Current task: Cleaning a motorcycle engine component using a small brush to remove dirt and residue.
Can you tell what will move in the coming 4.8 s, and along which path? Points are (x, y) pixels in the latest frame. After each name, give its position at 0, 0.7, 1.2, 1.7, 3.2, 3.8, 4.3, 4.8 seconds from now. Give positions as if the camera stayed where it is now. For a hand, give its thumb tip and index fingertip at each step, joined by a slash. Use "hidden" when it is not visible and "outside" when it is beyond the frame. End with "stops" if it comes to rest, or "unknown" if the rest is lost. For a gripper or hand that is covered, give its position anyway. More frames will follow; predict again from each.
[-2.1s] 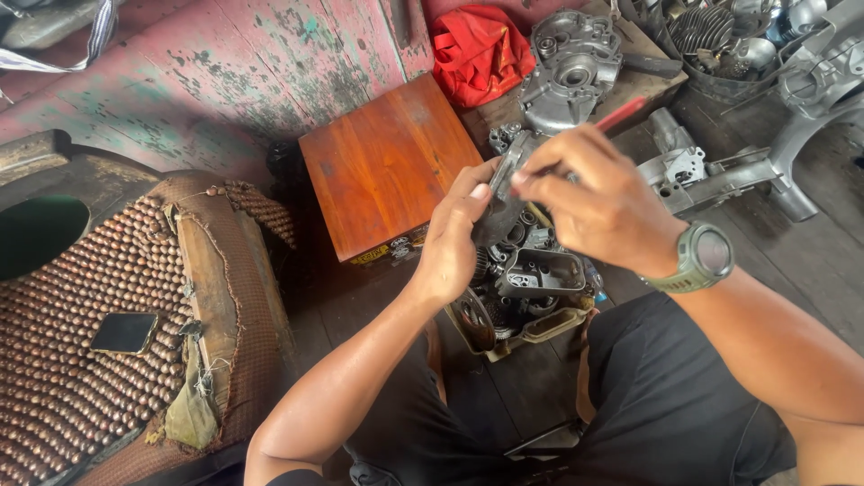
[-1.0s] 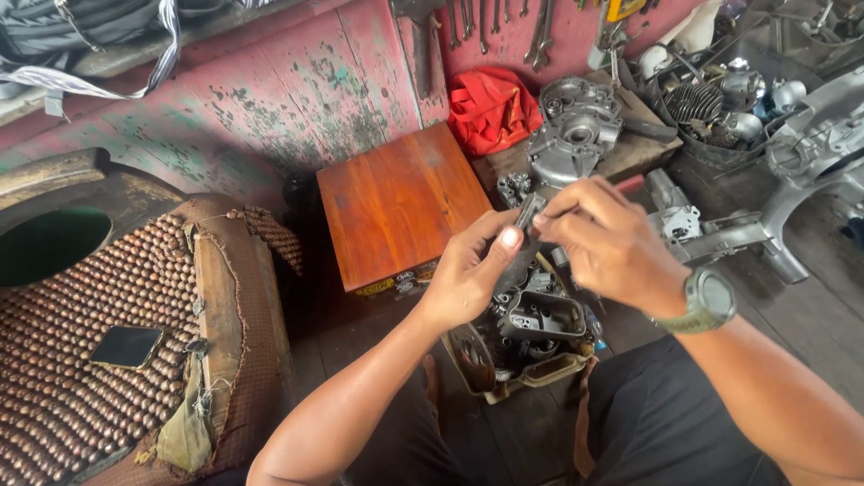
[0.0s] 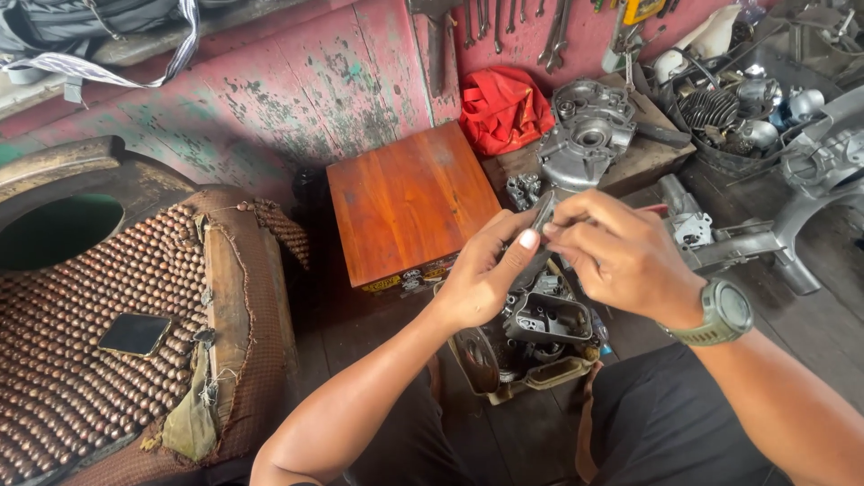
gray metal engine cover: (537, 232) (538, 205) (544, 191) (551, 194) (542, 233) (536, 252) (536, 246) (538, 220)
small red-handled brush: (626, 216) (613, 236) (621, 232) (621, 229) (628, 203) (628, 191) (631, 193) (647, 188)
left hand: (533, 234)/(551, 220) (537, 243)/(540, 203) (535, 244)/(536, 195) (541, 250)/(543, 195) (522, 231)/(551, 206) (511, 222)/(544, 211) (505, 221)/(539, 209) (496, 213)/(533, 199)
right hand: (551, 235)/(563, 249) (569, 219)/(573, 226) (573, 214)/(577, 223) (583, 208)/(588, 214) (559, 237)/(560, 249) (564, 223)/(563, 236) (566, 218)/(562, 232) (571, 193)/(579, 205)

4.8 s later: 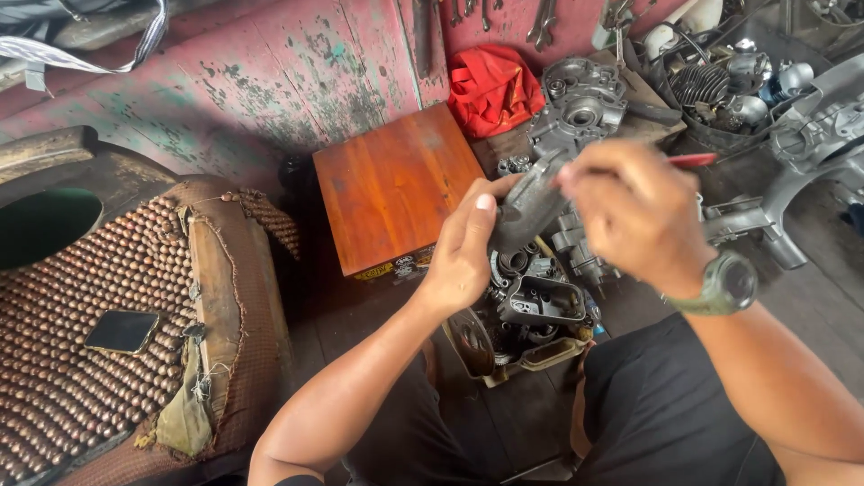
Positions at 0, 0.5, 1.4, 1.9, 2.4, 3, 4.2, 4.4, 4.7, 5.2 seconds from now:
gray metal engine cover: (531, 203) (536, 196) (545, 181) (538, 192) (540, 207) (541, 211) (536, 211) stops
small red-handled brush: (641, 166) (647, 168) (624, 184) (673, 153) (640, 152) (634, 152) (620, 152) (615, 157) (607, 150) (606, 155)
left hand: (487, 197)/(525, 181) (487, 198)/(524, 178) (511, 218)/(532, 184) (487, 204)/(522, 185) (478, 186)/(520, 193) (495, 199)/(527, 196) (492, 198)/(526, 187) (494, 199)/(527, 197) stops
right hand: (563, 174)/(572, 186) (571, 176)/(577, 183) (548, 209)/(542, 211) (597, 146)/(604, 151) (603, 163)/(590, 156) (586, 173)/(581, 171) (571, 176)/(575, 176) (574, 191)/(576, 189) (569, 188)/(571, 187) (564, 193)/(568, 193)

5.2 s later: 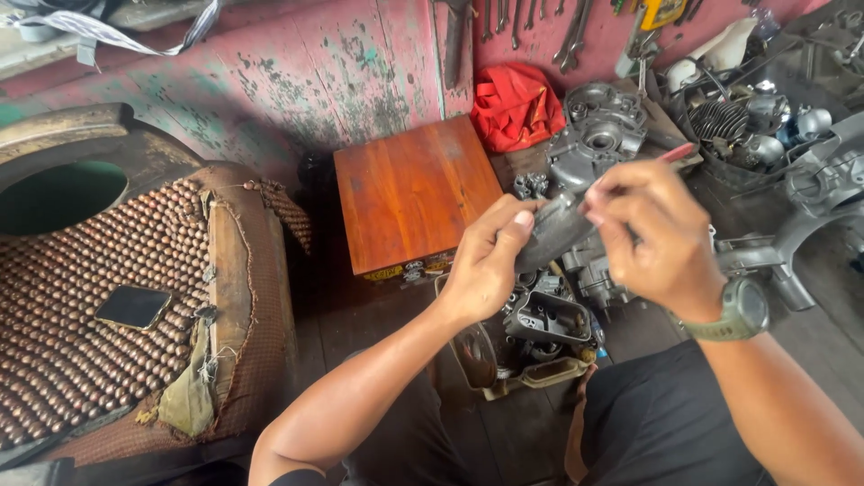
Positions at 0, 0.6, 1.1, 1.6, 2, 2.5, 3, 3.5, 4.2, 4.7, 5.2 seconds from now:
gray metal engine cover: (558, 228) (558, 227) (554, 229) (547, 229) (537, 223) (555, 222) (551, 224) (543, 232) (540, 217) (499, 225) (488, 227)
small red-handled brush: (639, 177) (637, 170) (640, 170) (633, 174) (607, 190) (636, 204) (629, 209) (658, 194) (612, 214) (593, 154) (560, 177)
left hand: (525, 215)/(554, 208) (524, 213)/(552, 209) (524, 222)/(558, 204) (529, 227)/(555, 203) (519, 241)/(538, 214) (540, 236)/(560, 207) (539, 241)/(557, 209) (519, 236)/(541, 204) (516, 244)/(534, 201) (470, 251)/(489, 207) (462, 246)/(488, 212)
right hand: (593, 210)/(597, 211) (592, 207)/(606, 220) (579, 215)/(590, 221) (573, 214)/(573, 214) (548, 229)/(546, 240) (568, 224)/(576, 228) (560, 230)/(575, 235) (631, 173)/(634, 177) (579, 206)/(588, 207) (526, 184)/(531, 190) (514, 227)/(499, 224)

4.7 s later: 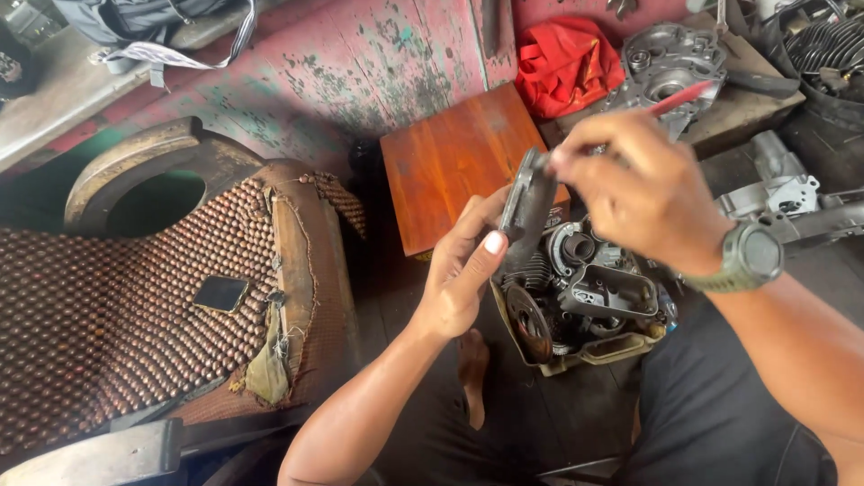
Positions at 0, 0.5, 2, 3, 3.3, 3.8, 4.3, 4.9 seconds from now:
gray metal engine cover: (529, 207) (520, 209) (566, 189) (579, 193) (576, 198) (560, 191) (559, 176) (560, 179)
small red-handled brush: (635, 120) (594, 151) (647, 136) (721, 101) (703, 106) (664, 143) (659, 156) (664, 150)
left hand: (498, 236)/(521, 188) (492, 232)/(522, 193) (541, 223)/(560, 180) (525, 214)/(561, 185) (524, 211)/(562, 185) (531, 218)/(556, 181) (543, 225)/(558, 173) (559, 238)/(558, 176)
right hand: (561, 160)/(566, 166) (548, 208)/(530, 206) (583, 189)/(574, 187) (641, 119)/(643, 125) (619, 136)/(624, 154) (591, 176)/(581, 189) (580, 182)/(579, 196) (588, 179)/(596, 172)

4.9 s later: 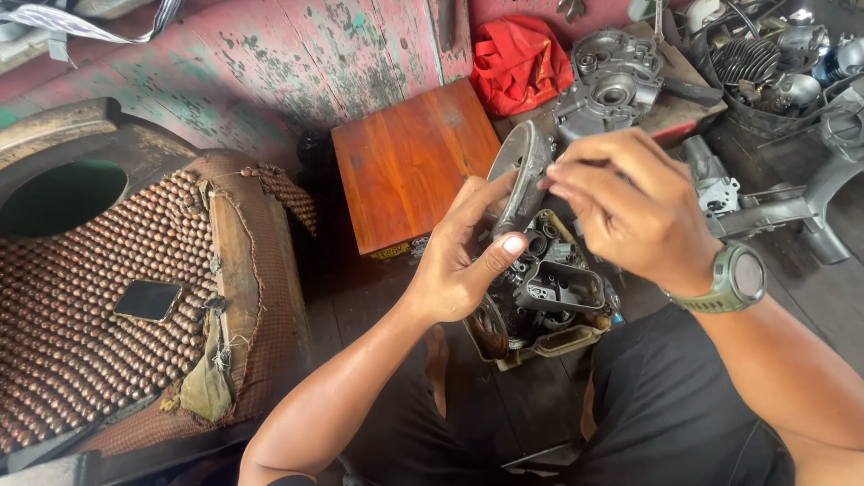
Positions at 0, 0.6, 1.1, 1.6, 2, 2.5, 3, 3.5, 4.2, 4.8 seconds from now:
gray metal engine cover: (521, 178) (517, 178) (534, 166) (523, 149) (514, 146) (510, 145) (516, 156) (518, 163) (526, 203) (522, 213)
small red-handled brush: (622, 151) (617, 172) (599, 204) (574, 235) (571, 248) (556, 230) (578, 225) (629, 190) (630, 182) (618, 200)
left hand: (521, 239)/(518, 174) (522, 244)/(516, 172) (512, 227)/(518, 168) (525, 241)/(511, 170) (530, 245)/(511, 172) (532, 245)/(510, 166) (529, 249)/(508, 168) (525, 248)/(512, 171) (499, 235)/(525, 182) (491, 218)/(521, 181)
right hand: (548, 179)/(556, 172) (533, 201)/(545, 205) (584, 165)/(590, 146) (553, 194)/(560, 181) (546, 207)/(554, 200) (539, 220)/(549, 214) (544, 209)/(555, 210) (542, 202)/(530, 201) (544, 189)/(548, 185) (532, 211)/(532, 201)

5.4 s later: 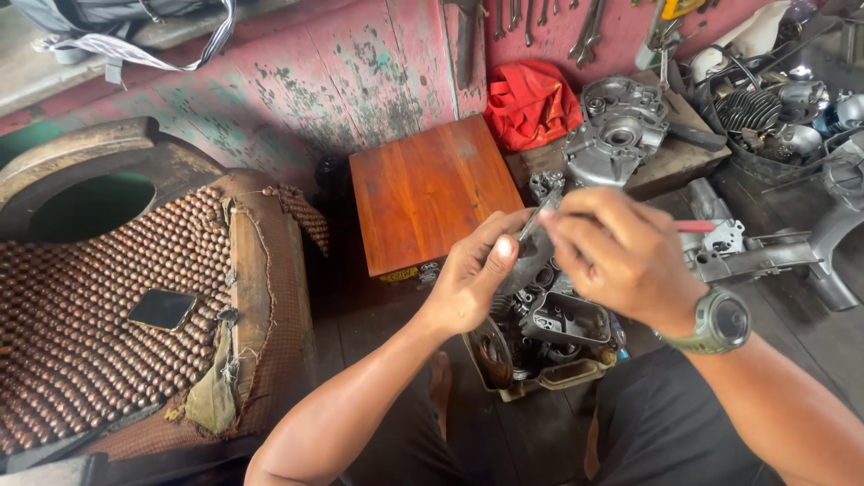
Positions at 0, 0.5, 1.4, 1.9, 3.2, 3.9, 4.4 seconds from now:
small red-handled brush: (635, 224) (616, 231) (633, 218) (628, 224) (630, 236) (614, 239) (625, 237)
left hand: (509, 242)/(539, 212) (511, 237)/(539, 213) (513, 230)/(536, 208) (512, 224)/(530, 207) (526, 218)/(532, 218) (523, 214)/(517, 201) (528, 216)/(523, 194)
right hand: (547, 221)/(556, 224) (540, 233)/(548, 243) (560, 211)/(567, 226) (560, 218)/(563, 230) (554, 222)/(555, 232) stops

